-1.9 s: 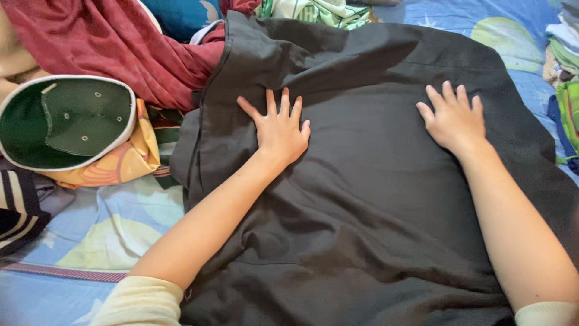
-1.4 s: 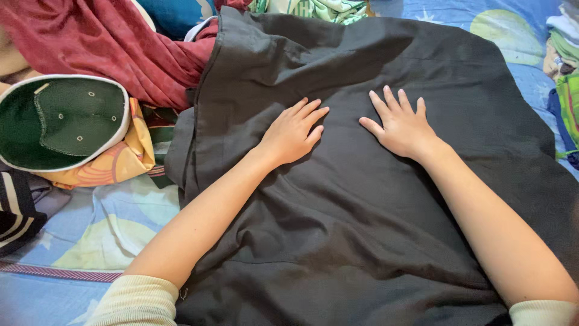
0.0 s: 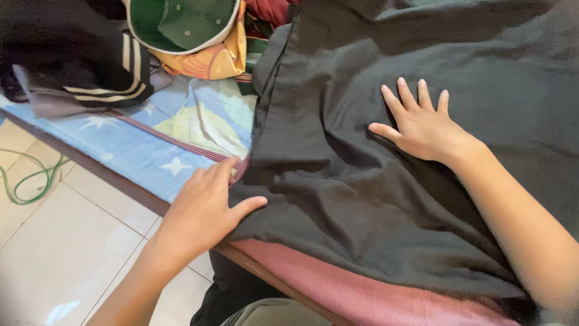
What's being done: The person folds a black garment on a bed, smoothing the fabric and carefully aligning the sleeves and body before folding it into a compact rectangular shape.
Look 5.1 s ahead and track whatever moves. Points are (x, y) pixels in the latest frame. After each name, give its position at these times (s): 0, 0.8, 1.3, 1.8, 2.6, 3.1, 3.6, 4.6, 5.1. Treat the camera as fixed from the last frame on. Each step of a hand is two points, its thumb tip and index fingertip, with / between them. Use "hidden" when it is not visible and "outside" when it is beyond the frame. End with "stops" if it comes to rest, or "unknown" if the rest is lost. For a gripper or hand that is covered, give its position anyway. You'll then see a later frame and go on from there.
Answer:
black garment: (425, 127) (408, 137) (434, 142) (434, 142) (434, 142) (434, 142) (446, 124) (434, 120) (435, 134)
left hand: (263, 203)/(240, 168) (198, 258)/(201, 205) (436, 120)/(438, 104) (409, 95)/(417, 65) (452, 205)/(484, 178) (437, 243)/(484, 220) (434, 277)/(431, 248) (430, 244)/(471, 245) (472, 285)/(477, 295)
right hand: (375, 130)/(387, 87) (376, 127)/(378, 89) (401, 136)/(393, 102) (548, 87)/(569, 62) outside outside outside outside outside

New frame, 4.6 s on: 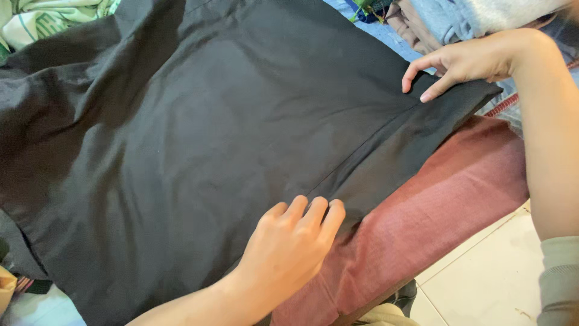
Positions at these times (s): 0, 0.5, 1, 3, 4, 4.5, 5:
black garment: (217, 145) (235, 142) (221, 132) (238, 116) (215, 96) (207, 114) (210, 98)
left hand: (317, 237)/(332, 210) (360, 252)/(369, 251) (360, 190)/(365, 144) (238, 287)/(229, 250) (72, 147)/(61, 130) outside (4, 131)/outside
right hand: (423, 106)/(412, 94) (436, 110)/(422, 92) (477, 114)/(465, 108) (368, 27)/(369, 22) (326, 23)/(333, 16) (338, 12)/(342, 11) (321, 26)/(328, 21)

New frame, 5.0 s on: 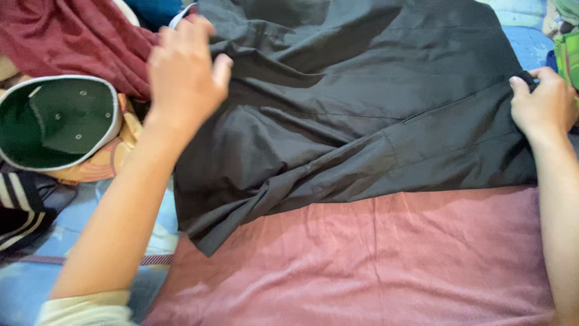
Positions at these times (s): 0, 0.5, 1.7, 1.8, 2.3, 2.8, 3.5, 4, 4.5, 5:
black garment: (353, 104) (354, 97) (358, 106) (358, 101) (359, 106) (357, 104) (368, 96) stops
left hand: (227, 62)/(207, 34) (198, 154)/(184, 140) (278, 101)/(263, 74) (272, 93)/(257, 58) (250, 77)/(239, 40) (275, 227)/(256, 198) (218, 190)/(203, 191) (213, 137)/(245, 154) (212, 135)/(238, 150) (208, 154)/(195, 146)
right hand: (518, 87)/(530, 85) (508, 83)/(509, 104) (541, 81)/(568, 87) (554, 77)/outside (441, 99)/(445, 74) (437, 96)/(441, 74) (303, 260)/(299, 250) (253, 175)/(244, 176) (248, 190)/(235, 189) (250, 139)/(246, 135)

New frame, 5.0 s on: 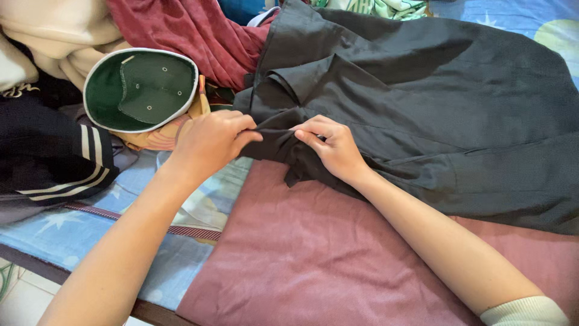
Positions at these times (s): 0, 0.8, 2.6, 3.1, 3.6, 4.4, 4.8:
black garment: (412, 118) (408, 120) (395, 118) (402, 119) (396, 117) (389, 125) (386, 124)
left hand: (260, 139)/(250, 129) (264, 114)/(252, 116) (247, 149)/(253, 136) (267, 151)/(259, 147) (261, 135)/(264, 140) (288, 69)/(283, 75) (283, 65)/(271, 66)
right hand: (300, 134)/(296, 130) (287, 179)/(288, 138) (371, 59)/(361, 33) (432, 161)/(438, 153) (563, 134)/(578, 133) outside outside

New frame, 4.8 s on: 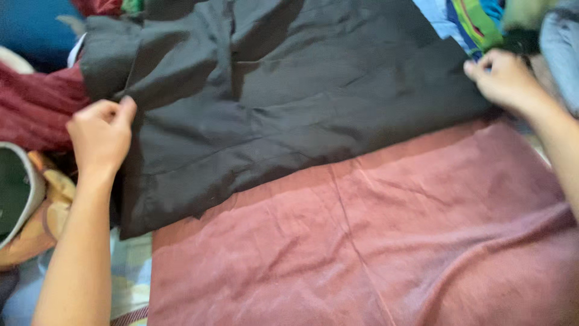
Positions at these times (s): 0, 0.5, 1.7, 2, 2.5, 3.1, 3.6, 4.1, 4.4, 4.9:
black garment: (285, 95) (272, 94) (249, 99) (266, 73) (286, 86) (276, 84) (265, 84) (217, 93) (219, 98) (248, 89)
left hand: (127, 101)/(116, 108) (84, 69)/(76, 90) (56, 58)/(74, 86) (144, 90)/(130, 104) (141, 131)/(125, 125) (125, 158)/(100, 134) (122, 162)/(103, 141) (106, 182)/(80, 151) (115, 182)/(91, 169) (186, 199)/(191, 167)
right hand: (471, 64)/(480, 74) (330, 85)/(331, 79) (314, 113)/(326, 101) (293, 96)/(307, 85) (314, 68)/(317, 68) (419, 21)/(433, 15) (433, 15)/outside (263, 114)/(255, 90) (275, 97)/(294, 88) (311, 60)/(328, 61)

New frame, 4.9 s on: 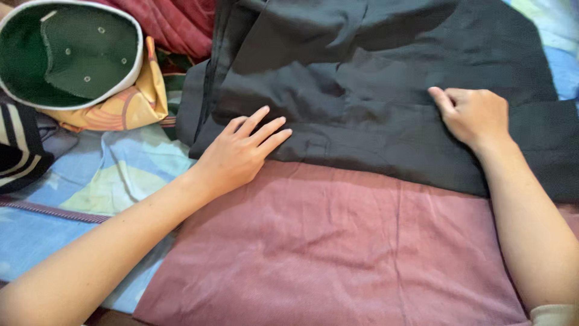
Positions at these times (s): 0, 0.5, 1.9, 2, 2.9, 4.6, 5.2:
black garment: (380, 91) (366, 181) (366, 181) (366, 181) (321, 142) (373, 169) (362, 153)
left hand: (262, 156)/(286, 131) (242, 158)/(281, 127) (279, 207)/(291, 172) (277, 204)/(290, 168) (279, 209)/(300, 187) (301, 182)/(316, 150) (269, 160)/(284, 131)
right hand: (435, 92)/(447, 101) (483, 164)/(491, 138) (510, 199)/(505, 187) (431, 179)/(425, 166) (327, 110)/(326, 102) outside/(563, 83) outside

